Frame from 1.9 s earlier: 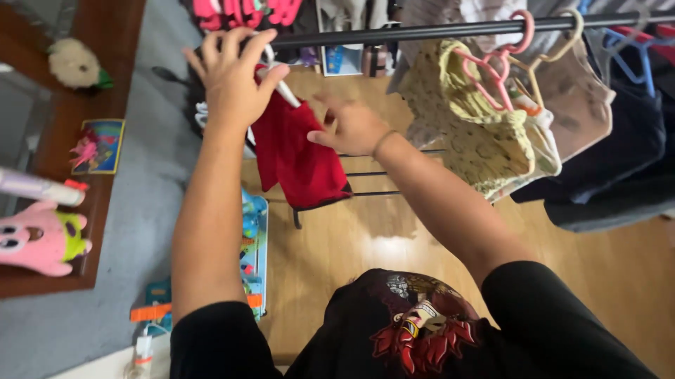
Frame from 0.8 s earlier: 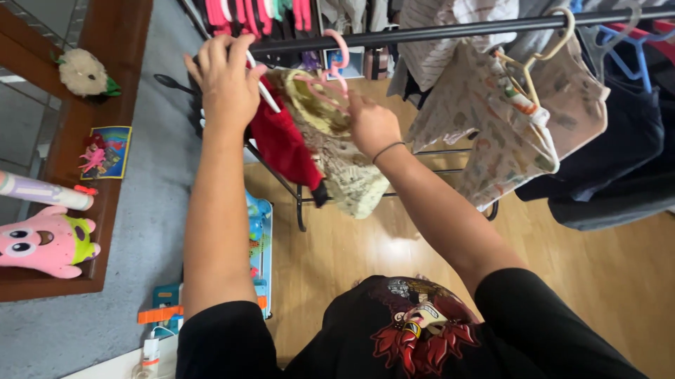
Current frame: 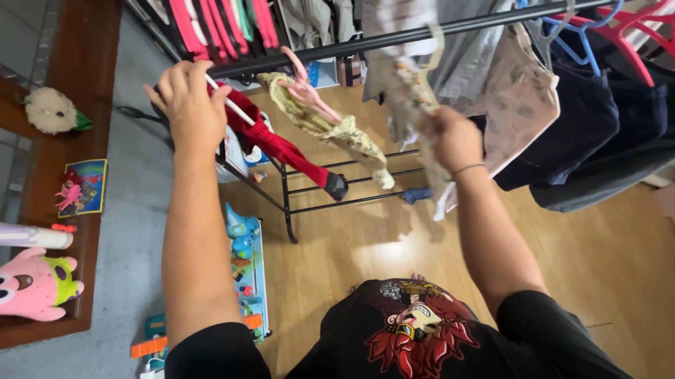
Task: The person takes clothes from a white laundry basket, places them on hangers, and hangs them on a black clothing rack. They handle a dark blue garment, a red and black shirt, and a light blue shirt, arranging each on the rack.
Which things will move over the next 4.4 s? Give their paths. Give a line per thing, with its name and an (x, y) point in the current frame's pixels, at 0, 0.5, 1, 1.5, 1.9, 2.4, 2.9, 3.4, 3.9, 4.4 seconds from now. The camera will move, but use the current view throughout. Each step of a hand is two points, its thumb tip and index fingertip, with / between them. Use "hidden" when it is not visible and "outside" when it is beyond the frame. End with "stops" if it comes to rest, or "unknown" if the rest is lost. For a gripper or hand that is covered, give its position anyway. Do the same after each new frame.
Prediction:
yellow patterned pants on pink hanger: (332, 126) (332, 126) (332, 126) (310, 121) (298, 122) (328, 127) stops
white printed pants on cream hanger: (420, 121) (361, 154) (370, 146) (375, 137) (357, 145) (295, 139) stops
pale pink pants on gray hanger: (512, 105) (512, 105) (501, 97) (466, 117) (407, 131) (413, 122) (429, 130) (407, 126) (416, 123) (412, 124)
navy pants on blue hanger: (575, 121) (575, 121) (575, 121) (575, 121) (575, 121) (521, 116) (464, 118) (422, 109) stops
navy shorts on red hanger: (633, 111) (633, 111) (633, 111) (633, 111) (633, 111) (633, 111) (633, 111) (540, 105) (498, 130) (498, 130)
dark gray shorts on red hanger: (617, 174) (617, 174) (617, 174) (617, 174) (617, 174) (617, 174) (617, 174) (617, 174) (636, 133) (588, 130)
left hand: (227, 89)/(210, 68) (222, 89)/(205, 66) (213, 91)/(187, 49) (355, 110)/(357, 104) (350, 118)/(344, 109) (394, 91)/(383, 63) (422, 68)/(414, 52) (420, 70)/(412, 59) (420, 72)/(411, 60) (425, 68)/(414, 57)
right hand: (431, 128)/(431, 120) (361, 135)/(362, 136) (519, 79)/(556, 58) (488, 101)/(492, 97) (429, 110)/(431, 100) (551, 86)/(584, 73) (475, 107)/(479, 98) (568, 98)/(570, 93) (607, 78)/(645, 78) (607, 107)/(615, 99)

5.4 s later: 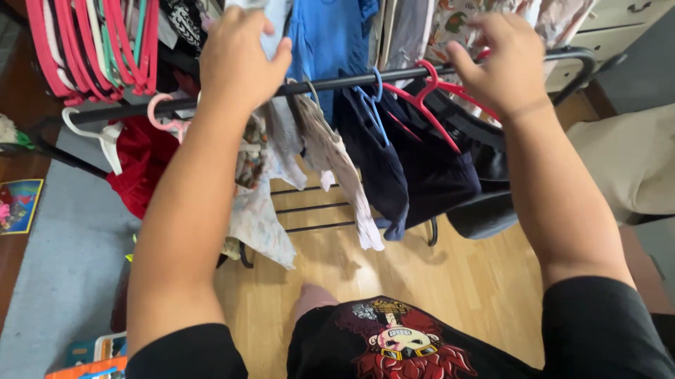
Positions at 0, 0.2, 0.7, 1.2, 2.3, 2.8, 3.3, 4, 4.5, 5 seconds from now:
dark gray shorts on red hanger: (487, 163) (487, 163) (487, 163) (487, 163) (487, 189) (480, 157) (468, 170) (354, 130) stops
gray shirt on pale pink hanger: (406, 32) (406, 32) (407, 15) (407, 16) outside outside outside hidden hidden hidden
blue T-shirt on hanger: (327, 47) (327, 47) (327, 47) (350, 43) (360, 17) outside outside hidden hidden hidden
light blue shirt on hanger: (276, 42) (276, 42) (276, 42) (276, 42) (276, 42) (303, 25) (304, 30) hidden hidden hidden
left hand: (285, 40)/(268, 37) (278, 7)/outside (294, 21)/outside (364, 14)/outside (336, 6)/outside outside outside (311, 162)/(297, 131) (348, 221)/(343, 200) (378, 295)/(381, 274)
right hand: (451, 45)/(468, 28) (421, 19)/outside (452, 9)/outside (474, 6)/outside (536, 136)/(521, 124) (527, 137)/(512, 112) (489, 143)/(501, 110) (451, 292)/(463, 289) outside outside

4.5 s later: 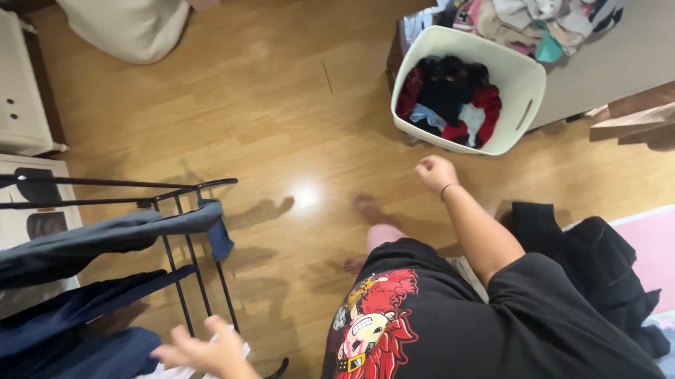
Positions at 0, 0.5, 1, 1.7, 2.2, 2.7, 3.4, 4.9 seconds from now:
red and black shirt: (480, 114) (481, 112) (464, 118) (469, 141) (488, 176) (343, 119) (132, 257) (224, 367)
left hand: (211, 320)/(182, 327) (303, 269)/(284, 260) (314, 262)/(298, 251) (321, 241)/(312, 229) (340, 212)/(336, 190) (311, 174)/(308, 143) (32, 307)/(16, 295) outside
right hand: (417, 167)/(420, 164) (458, 135)/(466, 131) (458, 112)/(456, 118) (538, 116)/(539, 108) (554, 174)/(563, 166) (581, 12)/(529, 31) (159, 151)/(117, 162) (196, 276)/(207, 283)

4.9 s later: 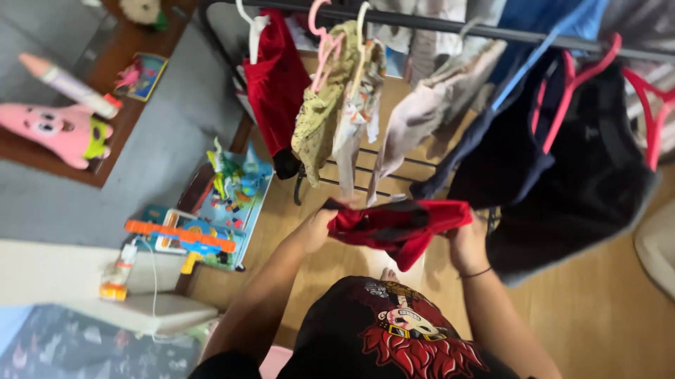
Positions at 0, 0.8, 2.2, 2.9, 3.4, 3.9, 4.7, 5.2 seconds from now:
red and black shirt: (399, 226) (327, 251) (245, 267) (234, 265) (206, 242) (132, 246) (159, 248) (167, 240)
bright pink plastic hanger: hidden hidden outside outside (353, 131) (221, 176) (232, 226) (235, 228)
left hand: (346, 212)/(362, 205) (279, 261)/(283, 260) (222, 258)/(230, 252) (216, 255)/(223, 249) (173, 231)/(169, 220) (96, 217)/(116, 197) (82, 227)/(100, 207) (94, 220)/(113, 205)
right hand: (454, 211)/(441, 214) (372, 221)/(373, 205) outside outside (386, 134)/(394, 150) (240, 213)/(222, 211) (265, 213)/(266, 209) (272, 219)/(270, 214)

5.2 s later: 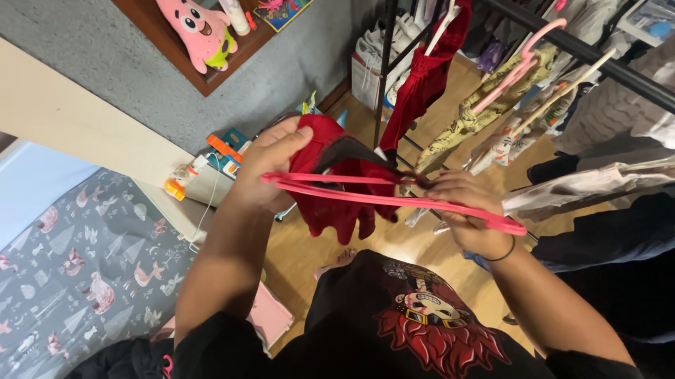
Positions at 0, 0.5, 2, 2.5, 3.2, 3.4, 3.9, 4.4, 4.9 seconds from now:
red and black shirt: (343, 179) (349, 179) (346, 185) (364, 213) (365, 204) (356, 200) (361, 197) (368, 188) (366, 184)
bright pink plastic hanger: (392, 197) (408, 194) (408, 200) (421, 207) (413, 224) (412, 222) (413, 194) (412, 167) (419, 191)
left hand: (308, 133)/(321, 126) (306, 122)/(316, 115) (324, 119)/(326, 148) (346, 164)/(346, 149) (325, 156)/(327, 141) (320, 155)/(327, 135) (346, 142)/(359, 141) (361, 125)/(365, 110) (347, 98)/(355, 74)
right hand: (435, 207)/(432, 201) (450, 205)/(448, 200) (444, 221)/(445, 218) (442, 235)/(441, 225) (445, 249)/(445, 243) (446, 253)/(442, 242) (434, 236)/(425, 229) (428, 221)/(420, 223) (450, 238)/(464, 239)

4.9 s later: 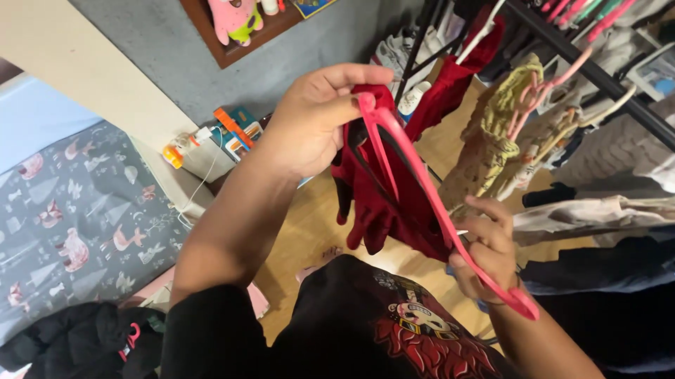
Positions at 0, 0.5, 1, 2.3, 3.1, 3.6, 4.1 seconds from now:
red and black shirt: (380, 189) (364, 188) (362, 191) (358, 167) (348, 185) (310, 246) (326, 200)
bright pink plastic hanger: (432, 205) (428, 216) (427, 213) (439, 128) (395, 71) (307, 172) (314, 130)
left hand: (378, 99)/(388, 77) (358, 99)/(366, 68) (342, 111)/(361, 86) (361, 144)/(378, 109) (306, 229)/(299, 225) (310, 173)/(314, 171) (326, 201)/(310, 176)
right hand: (454, 256)/(466, 259) (458, 258)/(449, 255) (447, 256)/(444, 258) (404, 180)/(403, 178) (374, 86)/(398, 99) (316, 242)/(344, 221) (343, 177)/(352, 182)

